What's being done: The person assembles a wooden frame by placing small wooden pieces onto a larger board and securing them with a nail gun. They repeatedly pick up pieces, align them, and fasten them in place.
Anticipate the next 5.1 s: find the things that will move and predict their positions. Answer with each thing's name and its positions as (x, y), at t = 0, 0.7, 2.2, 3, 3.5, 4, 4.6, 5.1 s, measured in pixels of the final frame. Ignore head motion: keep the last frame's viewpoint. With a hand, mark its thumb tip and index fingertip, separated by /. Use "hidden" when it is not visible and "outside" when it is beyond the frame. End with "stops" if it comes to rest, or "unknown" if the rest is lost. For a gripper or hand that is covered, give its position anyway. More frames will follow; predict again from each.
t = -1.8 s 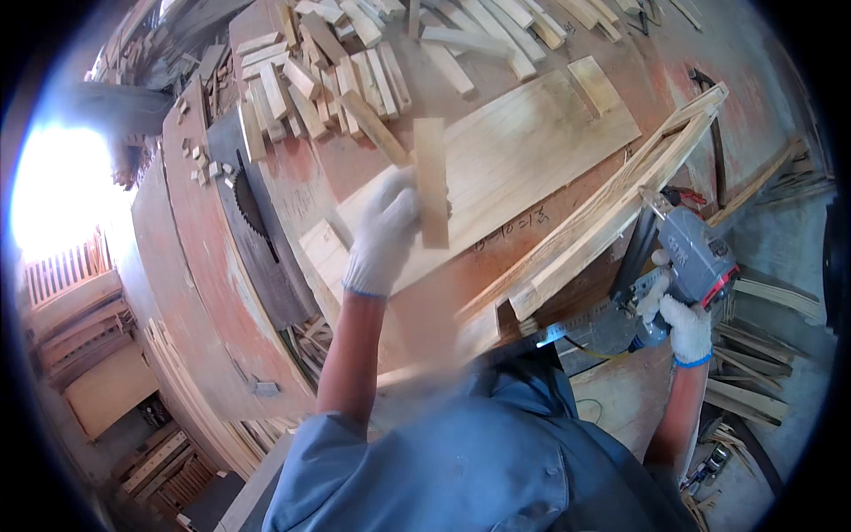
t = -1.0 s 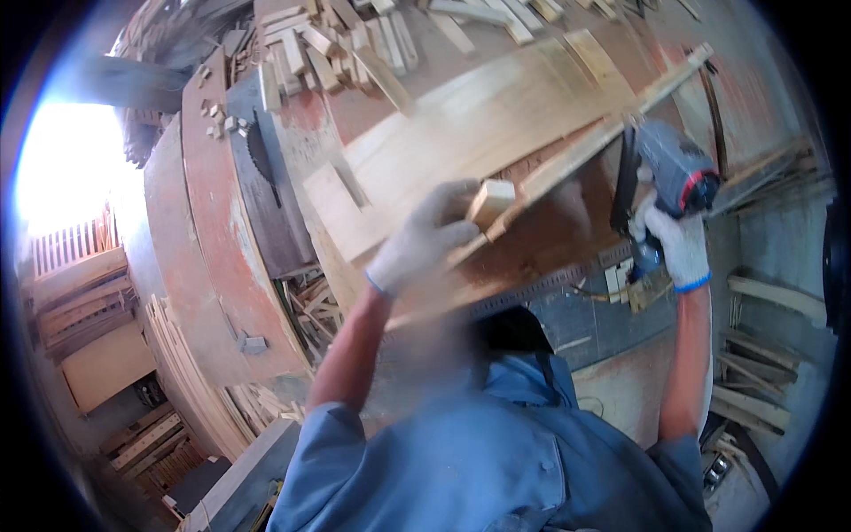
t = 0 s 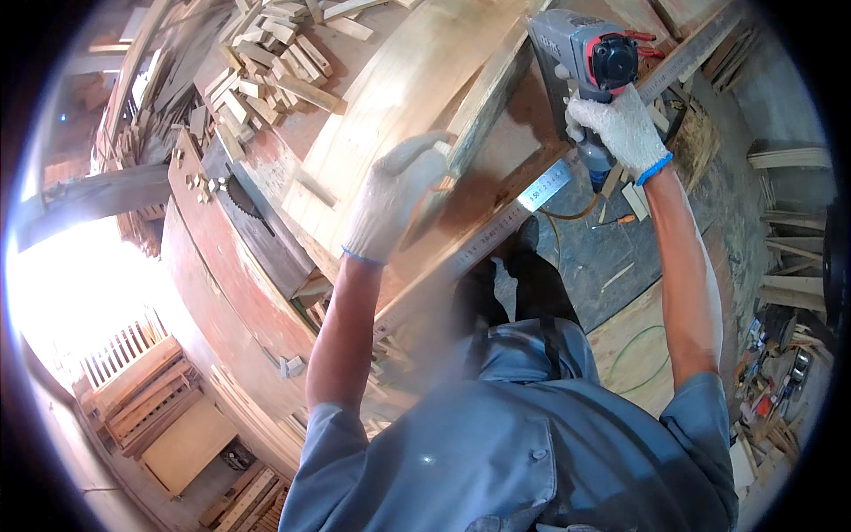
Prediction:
gray and red pneumatic nail gun: (585, 64) (590, 73) (580, 81) (566, 126) (489, 238) (479, 228) (484, 236) (505, 242)
dark stained notched board: (492, 93) (479, 107) (480, 113) (455, 104) (463, 108) (471, 99) (472, 99) (471, 107)
left hand: (441, 170)/(448, 147) (429, 145)/(442, 136) (439, 144)/(436, 134) (415, 129)/(410, 128) (409, 134)/(403, 127) (422, 129)/(416, 128) stops
right hand: (568, 101)/(580, 121) (558, 102)/(570, 121) (544, 103)/(550, 111) (552, 165)/(542, 143) (504, 270)/(507, 232) (520, 223)/(498, 197) (528, 248)/(506, 209) (520, 266)/(516, 223)

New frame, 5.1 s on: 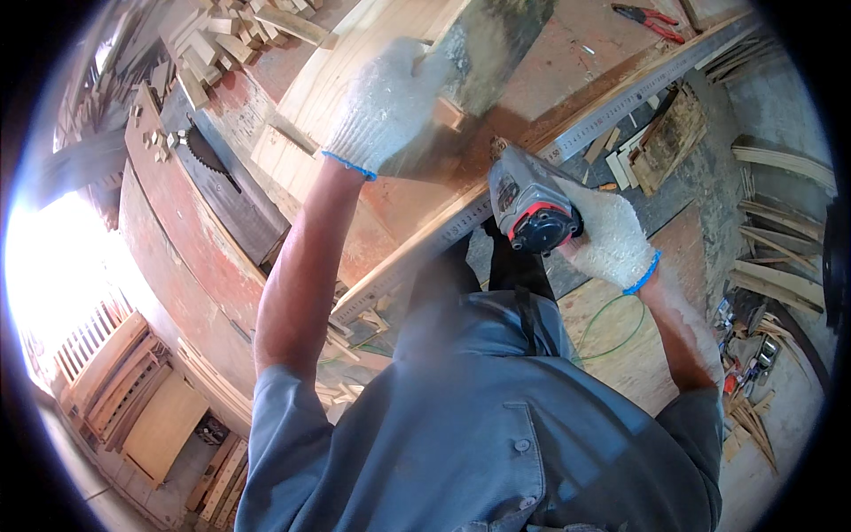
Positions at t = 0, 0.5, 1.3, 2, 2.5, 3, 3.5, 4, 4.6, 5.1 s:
gray and red pneumatic nail gun: (529, 202) (522, 211) (567, 185) (600, 203) (673, 245) (642, 199) (633, 185) (622, 179) (624, 179) (629, 181)
dark stained notched board: (489, 51) (488, 51) (492, 18) (493, 24) (546, 78) (546, 81) (544, 75) (543, 69) (547, 66) (571, 67)
left hand: (440, 62)/(426, 61) (438, 66)/(423, 62) (451, 66)/(436, 69) (432, 67)/(440, 64) (481, 117)/(497, 127) (485, 119)/(502, 127) (485, 117)/(504, 126) (488, 119)/(502, 135) (495, 122)/(503, 134) (536, 136)/(532, 156)
right hand: (545, 230)/(542, 182) (541, 235)/(533, 193) (569, 231)/(577, 205) (594, 242)/(593, 220) (659, 286)/(662, 267) (641, 252)/(640, 245) (634, 239)/(629, 233) (611, 229)/(601, 202) (611, 230)/(602, 198) (619, 233)/(611, 199)

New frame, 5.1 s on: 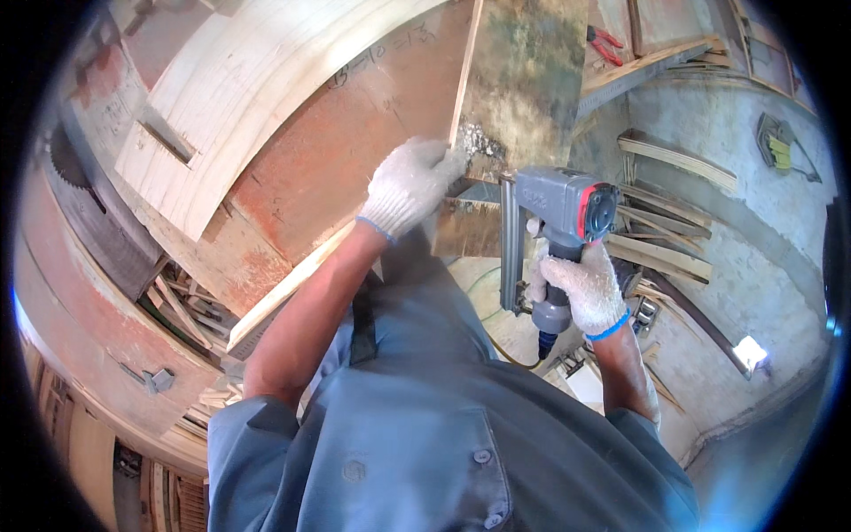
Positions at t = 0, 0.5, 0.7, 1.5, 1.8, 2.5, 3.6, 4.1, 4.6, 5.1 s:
gray and red pneumatic nail gun: (560, 217) (554, 224) (548, 218) (532, 219) (522, 210) (593, 177) (578, 181) (579, 181) (578, 183) (583, 191)
dark stained notched board: (521, 86) (522, 83) (524, 81) (533, 70) stops
short pale wooden strip: hidden hidden hidden hidden hidden hidden outside outside (161, 45) (367, 156)
left hand: (462, 153)/(447, 168) (461, 158)/(449, 171) (442, 157)/(446, 158) (401, 155)/(412, 156) (390, 150)/(398, 143) (438, 190)/(430, 203) (148, 13)/(157, 13) (163, 22)/(158, 37) (116, 98)/(118, 88) (316, 152)/(318, 142)
right hand: (546, 268)/(535, 229) (534, 272)/(528, 242) (528, 267)/(520, 233) (508, 272)/(504, 243) (508, 258)/(502, 231) (582, 214)/(574, 184) (559, 214)/(558, 190) (560, 215)/(555, 191) (559, 218)/(554, 214) (570, 228)/(565, 204)

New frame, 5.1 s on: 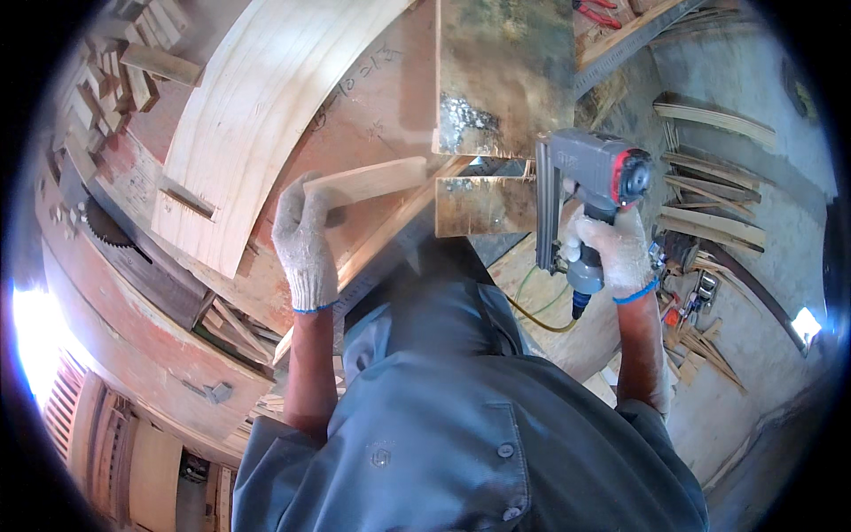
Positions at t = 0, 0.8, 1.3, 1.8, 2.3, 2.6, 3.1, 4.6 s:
gray and red pneumatic nail gun: (590, 181) (593, 237) (588, 244) (598, 238) (599, 239) (599, 239) (600, 246) (560, 287)
dark stained notched board: (505, 64) (505, 64) (490, 63) (455, 65) (447, 64) (448, 60) (457, 54) (448, 74)
short pale wooden strip: (366, 182) (422, 194) (439, 186) (448, 190) (451, 188) (450, 190) stops
left hand: (315, 191)/(320, 178) (385, 182)/(388, 177) (392, 192)/(395, 176) (423, 211)/(403, 172) (425, 212)/(407, 177) (420, 210)/(406, 178) (415, 207)/(405, 180) (412, 205)/(404, 174)
right hand: (579, 224)/(574, 197) (584, 265)/(577, 245) (573, 283)/(571, 261) (583, 271)/(579, 253) (584, 279)/(574, 257) (583, 279)/(575, 257) (583, 290)/(574, 265) (534, 335)/(534, 327)

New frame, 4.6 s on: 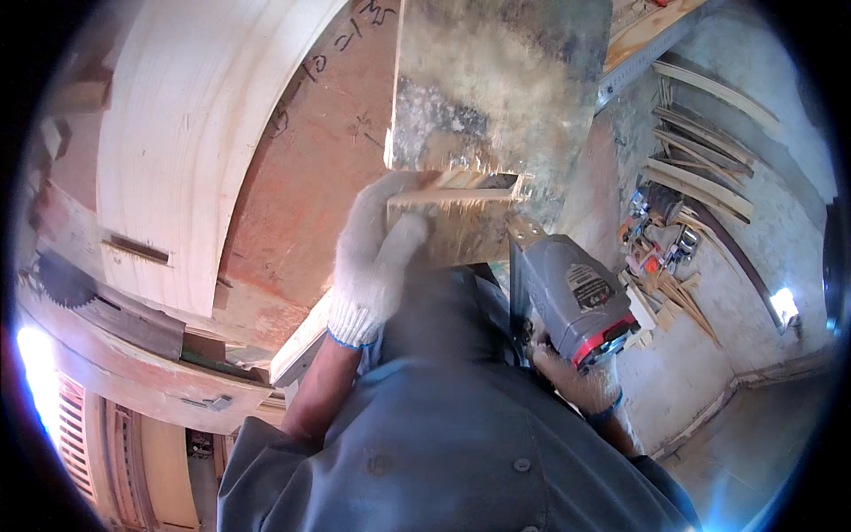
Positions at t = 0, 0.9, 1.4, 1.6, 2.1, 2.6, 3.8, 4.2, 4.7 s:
gray and red pneumatic nail gun: (572, 301) (587, 290) (563, 256) (567, 241) (541, 210) (544, 198) (604, 219) (591, 209) (632, 226)
dark stained notched board: (499, 77) (535, 71) (511, 16) outside (522, 5) stops
short pale wooden strip: (452, 197) (495, 183) (478, 176) hidden hidden hidden hidden hidden hidden
left hand: (412, 220)/(398, 173) (458, 220)/(436, 179) (430, 202)/(412, 169) (448, 190)/(443, 170) (418, 145)/(416, 131) (394, 140)/(394, 123) (83, 94)/(83, 98) unknown
right hand: (542, 351)/(542, 341) (543, 346)/(543, 310) (539, 309)/(547, 287) (520, 254)/(521, 240) (515, 232)/(515, 224) (534, 242)/(535, 234) (583, 254)/(584, 258) (573, 252)/(572, 245) (599, 263)/(600, 242)

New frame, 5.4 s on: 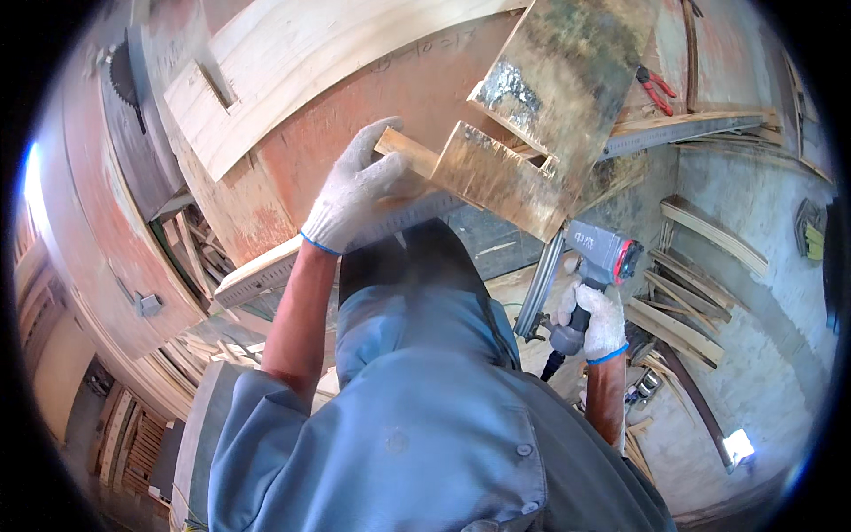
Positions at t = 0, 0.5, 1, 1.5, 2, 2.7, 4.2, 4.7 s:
gray and red pneumatic nail gun: (596, 263) (599, 257) (604, 257) (606, 255) (605, 254) (626, 262) (590, 250) (590, 252)
short pale wooden strip: (419, 158) (429, 158) (456, 188) (434, 162) (430, 159) (424, 154) stops
left hand: (401, 158)/(397, 129) (424, 168)/(426, 138) (433, 172)/(442, 135) (438, 176)/(441, 131) (438, 179)/(447, 137) (431, 172)/(443, 138) (438, 171)/(441, 137) (420, 166)/(437, 141)
right hand: (581, 292)/(572, 268) (586, 290)/(572, 265) (590, 292)/(576, 264) (588, 291)/(578, 261) (588, 290)/(577, 261) (605, 305)/(599, 266) (566, 303)/(563, 277) (563, 301)/(558, 268)

